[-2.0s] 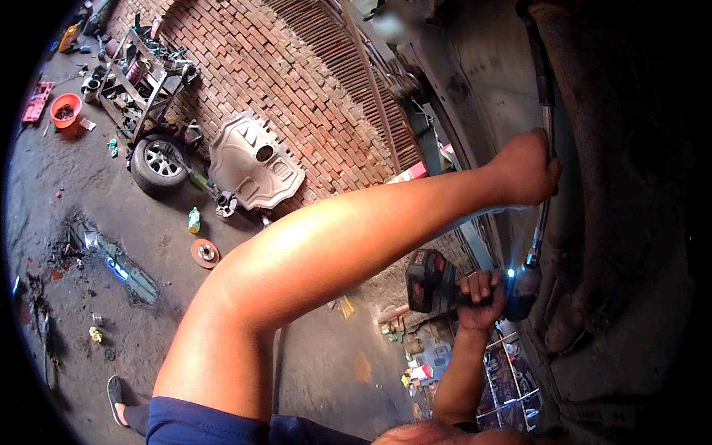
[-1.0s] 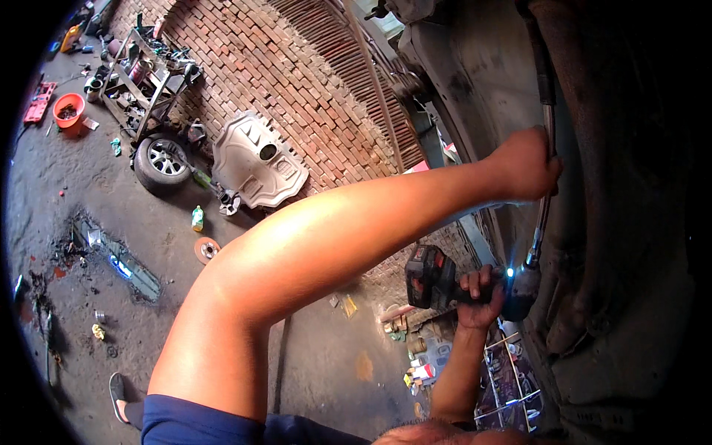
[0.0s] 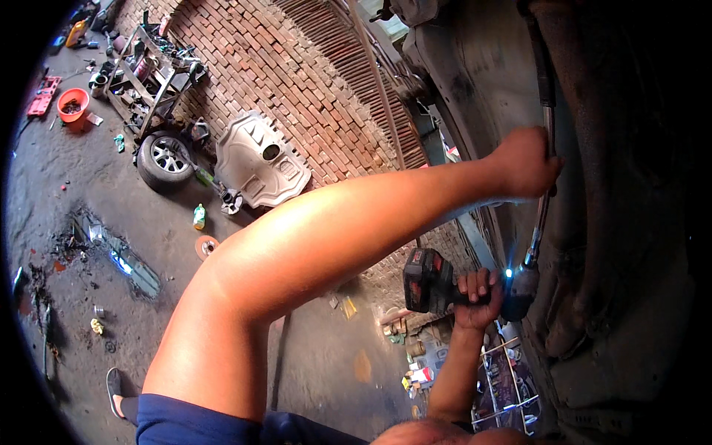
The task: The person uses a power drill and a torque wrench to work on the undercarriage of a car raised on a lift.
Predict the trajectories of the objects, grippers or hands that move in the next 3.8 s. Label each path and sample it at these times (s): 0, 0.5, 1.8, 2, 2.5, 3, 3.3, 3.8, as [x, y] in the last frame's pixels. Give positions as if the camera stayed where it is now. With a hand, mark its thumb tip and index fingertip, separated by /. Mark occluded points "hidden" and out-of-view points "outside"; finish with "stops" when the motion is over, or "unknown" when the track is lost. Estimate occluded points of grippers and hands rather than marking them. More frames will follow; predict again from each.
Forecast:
left hand: [559, 161]/[542, 172] [559, 163]/[541, 169] [556, 165]/[561, 171] [556, 165]/[561, 170] [556, 165]/[560, 169] [561, 169]/[567, 174] [557, 165]/[563, 173] [555, 166]/[561, 176]
right hand: [500, 282]/[492, 284] [498, 283]/[492, 267] [499, 280]/[490, 284] [499, 279]/[491, 284] [498, 279]/[490, 280] [496, 279]/[489, 275] [497, 277]/[489, 282] [497, 276]/[489, 282]

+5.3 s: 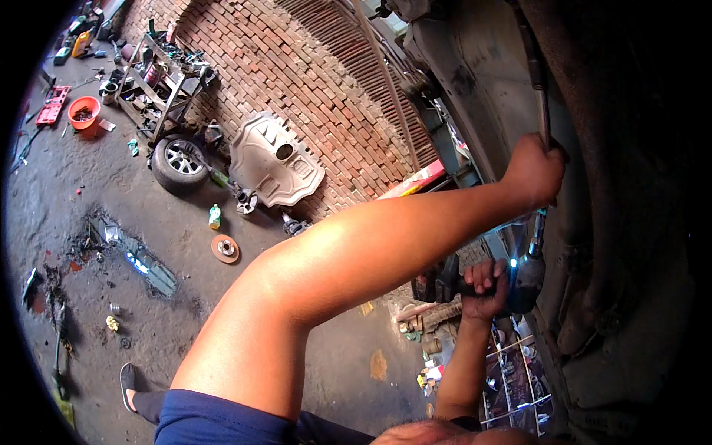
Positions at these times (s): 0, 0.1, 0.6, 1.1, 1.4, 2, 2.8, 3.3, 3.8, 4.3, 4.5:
cordless impact wrench with long extension bar: [525, 284] [526, 283] [524, 285] [528, 288] [532, 281] [316, 341] [169, 397] [222, 419] [223, 428] [235, 444] outside
metal socket: [532, 50] [533, 48] [534, 51] [535, 49] [534, 48] [238, 207] hidden hidden outside hidden outside
left hand: [559, 153]/[565, 161] [560, 152]/[566, 161] [557, 154]/[563, 161] [561, 153]/[567, 164] [561, 156]/[564, 168] [300, 270]/[301, 270] [114, 367]/[129, 376] [190, 440]/[205, 434] outside outside outside
right hand: [507, 273]/[498, 277] [507, 273]/[499, 277] [505, 276]/[496, 270] [508, 281]/[495, 266] [513, 270]/[499, 261] [282, 344]/[276, 335] [190, 379]/[169, 362] [470, 39]/[495, 31] [538, 57]/[557, 38] [529, 43]/[498, 5] [528, 34]/outside

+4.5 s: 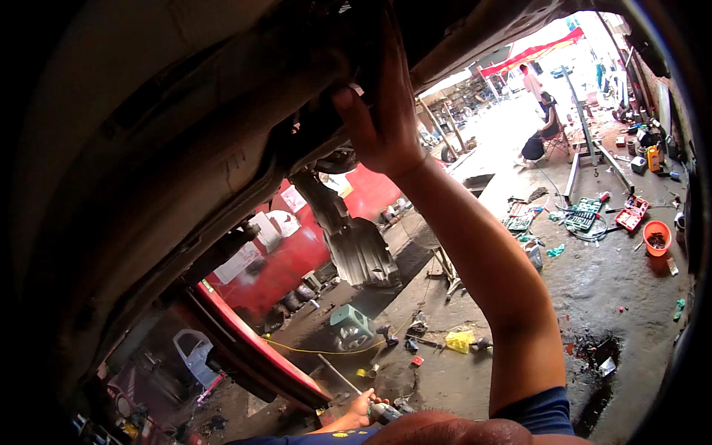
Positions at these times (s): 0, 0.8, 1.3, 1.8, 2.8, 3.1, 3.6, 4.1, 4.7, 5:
cordless impact wrench with long extension bar: [385, 413] [387, 412] [428, 384] [450, 354] [448, 351] [456, 356] [465, 364] [479, 381] outside outside
metal socket: [323, 359] [331, 354] [384, 325] [430, 287] [422, 287] [442, 281] [449, 285] [504, 296] [563, 353] [606, 190]
left hand: [371, 390]/[372, 399] [378, 389]/[378, 397] [424, 360]/[423, 368] [453, 334]/[451, 344] [455, 324]/[453, 332] [460, 325]/[457, 333] [470, 329]/[467, 337] [502, 344]/[495, 355] [536, 374]/[524, 401] [559, 318]/[580, 360]
right hand: [335, 80]/[390, 10] [404, 101]/[385, 75] [473, 65]/[463, 25] [362, 7]/[266, 10] outside outside outside [502, 375]/[518, 361] [512, 438]/[523, 434] outside

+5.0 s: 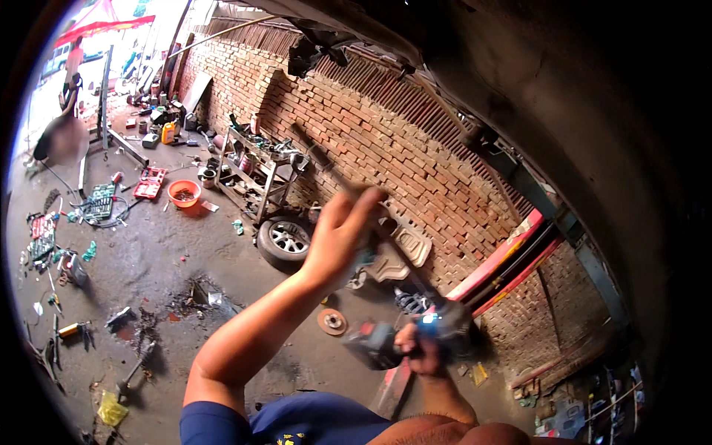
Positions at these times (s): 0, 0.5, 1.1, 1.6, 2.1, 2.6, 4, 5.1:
cordless impact wrench with long extension bar: [451, 328] [591, 341] [608, 344] [597, 347] [601, 347] [597, 347] [604, 342] [607, 343]
metal socket: [303, 136] [513, 45] [504, 23] [519, 26] [534, 33] [537, 32] [531, 25] [543, 12]
left hand: [372, 196]/[384, 207] [596, 161]/[582, 184] [600, 123]/[603, 160] [600, 139]/[591, 163] [609, 146]/[588, 177] [609, 143]/[589, 176] [622, 183]/[598, 212] [629, 180]/[610, 210]
right hand: [413, 338]/[407, 340] [564, 336]/[555, 326] [583, 331]/[571, 326] [579, 341]/[572, 333] [587, 338]/[577, 337] [586, 341]/[576, 337] [588, 335]/[579, 332] [595, 339]/[583, 327]

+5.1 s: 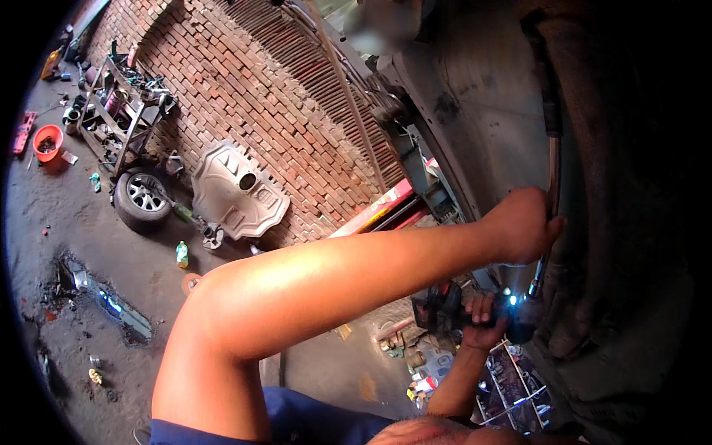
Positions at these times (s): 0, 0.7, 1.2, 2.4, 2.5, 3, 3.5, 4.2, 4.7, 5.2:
cordless impact wrench with long extension bar: [525, 317] [439, 324] [205, 374] hidden hidden hidden hidden hidden hidden hidden
metal socket: [546, 80] [396, 145] [86, 333] [33, 201] [35, 175] hidden hidden [62, 122] [51, 133] [37, 125]
left hand: [561, 221]/[537, 232] [432, 255]/[421, 259] [142, 347]/[153, 353] [30, 285]/[30, 300] unknown
right hand: [507, 313]/[494, 304] [423, 328]/[408, 338] [215, 385]/[202, 377] [33, 208]/[25, 219] [34, 182]/[27, 190] unknown

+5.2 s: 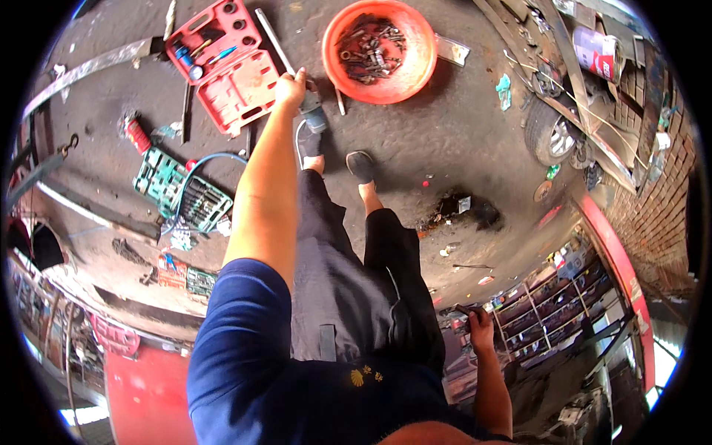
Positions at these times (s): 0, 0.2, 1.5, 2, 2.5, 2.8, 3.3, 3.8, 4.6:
cordless impact wrench with long extension bar: [311, 110] [295, 100] hidden hidden hidden hidden hidden hidden hidden
metal socket: [464, 310] [459, 313] [493, 363] [421, 389] [414, 387] [307, 369] [360, 393] [360, 366] [385, 281]
left hand: [303, 70]/[301, 83] [295, 72]/[284, 71] [547, 411]/[562, 405] unknown
right hand: [472, 311]/[469, 310] [467, 315]/[465, 313] [495, 366]/[493, 359] [429, 388]/[418, 386] [368, 390]/[357, 384] [316, 373]/[304, 360] [366, 399]/[359, 388] [353, 374]/[343, 361] [283, 281]/[277, 276]

